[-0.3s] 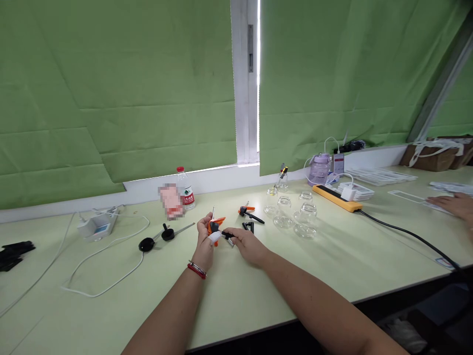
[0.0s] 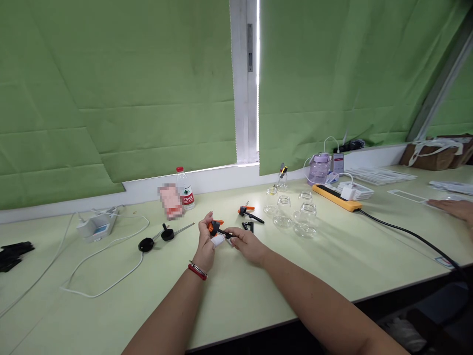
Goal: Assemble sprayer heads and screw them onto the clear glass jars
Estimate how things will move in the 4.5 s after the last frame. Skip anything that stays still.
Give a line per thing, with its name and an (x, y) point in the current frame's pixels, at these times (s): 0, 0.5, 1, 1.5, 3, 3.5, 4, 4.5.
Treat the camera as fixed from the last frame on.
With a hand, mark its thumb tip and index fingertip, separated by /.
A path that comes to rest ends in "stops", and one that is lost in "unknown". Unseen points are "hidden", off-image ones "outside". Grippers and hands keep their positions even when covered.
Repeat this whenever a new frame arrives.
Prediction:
black and orange sprayer head: (220, 231) (223, 231) (226, 233) (229, 238) (229, 240) (224, 239) stops
left hand: (221, 237)/(214, 219) (232, 244)/(216, 212) (236, 251)/(222, 214) (241, 252)/(222, 212) (239, 248)/(226, 217) (234, 249)/(221, 219) (234, 252)/(223, 223) (234, 251)/(226, 225)
right hand: (230, 240)/(223, 234) (229, 237)/(224, 237) (230, 237)/(225, 240) (230, 238)/(228, 243) (234, 239)/(227, 237) (255, 223)/(251, 220) (241, 237)/(238, 240) (242, 238)/(239, 241)

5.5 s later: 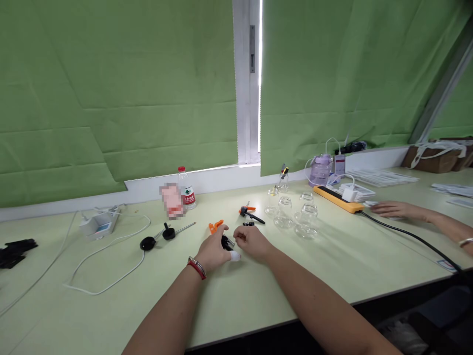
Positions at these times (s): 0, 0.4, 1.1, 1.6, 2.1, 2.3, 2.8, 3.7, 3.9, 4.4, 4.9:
right hand: (240, 240)/(233, 241) (234, 246)/(227, 246) (231, 245)/(224, 249) (234, 247)/(227, 249) (233, 248)/(224, 250) (232, 247)/(223, 248) (231, 247)/(222, 249) (228, 246)/(225, 251) (228, 246)/(227, 251) stops

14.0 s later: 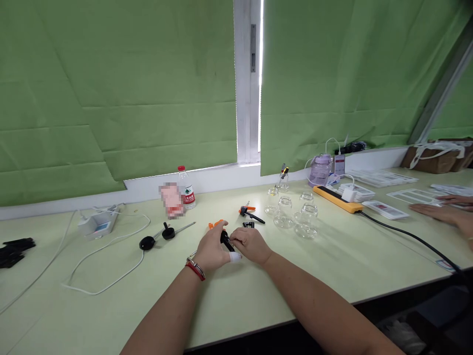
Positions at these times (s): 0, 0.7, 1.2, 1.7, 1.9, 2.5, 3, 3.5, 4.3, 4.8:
black and orange sprayer head: (225, 241) (225, 241) (226, 239) (228, 241) (225, 236) (239, 207) (231, 208) stops
black sprayer cap with metal tube: (169, 233) (169, 233) (169, 233) (169, 233) (169, 233) (169, 233) (169, 233) (169, 233) (173, 230) (182, 231)
left hand: (235, 254)/(229, 224) (234, 254)/(230, 225) (234, 254)/(229, 224) (235, 254)/(229, 222) (235, 253)/(228, 220) (216, 236)/(204, 217) (218, 243)/(209, 224) (219, 244)/(215, 227) (178, 227)/(171, 216) (179, 229)/(182, 225)
right hand: (233, 240)/(230, 244) (233, 240)/(228, 245) (233, 239)/(231, 242) (229, 239)/(232, 252) (226, 244)/(231, 256) (243, 221)/(242, 227) (241, 215)/(242, 218) (240, 217)/(242, 216) (227, 223)/(224, 219) (216, 239)/(218, 243)

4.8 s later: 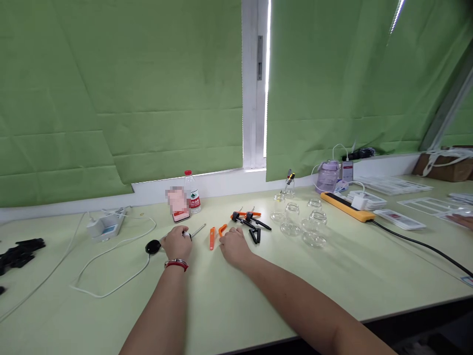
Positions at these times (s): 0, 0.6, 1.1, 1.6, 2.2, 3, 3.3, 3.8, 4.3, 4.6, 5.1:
black sprayer cap with metal tube: (188, 236) (188, 236) (191, 237) (198, 226) (222, 234) (221, 238) (221, 241) (214, 237) stops
orange trigger lever: (222, 230) (234, 223) (244, 225) (248, 219) (247, 218) (241, 227) stops
left hand: (185, 234)/(189, 229) (195, 237)/(192, 232) (198, 240)/(193, 235) (195, 220)/(191, 214) (217, 228)/(223, 226) (231, 242)/(223, 222) (232, 247)/(228, 238) (226, 236)/(222, 236) stops
right hand: (222, 245)/(224, 249) (238, 225)/(235, 225) (248, 227)/(259, 230) (249, 225)/(249, 227) (249, 226)/(247, 226) (244, 230)/(245, 233) (245, 229)/(246, 231) (247, 229)/(246, 231) (245, 235)/(244, 234) stops

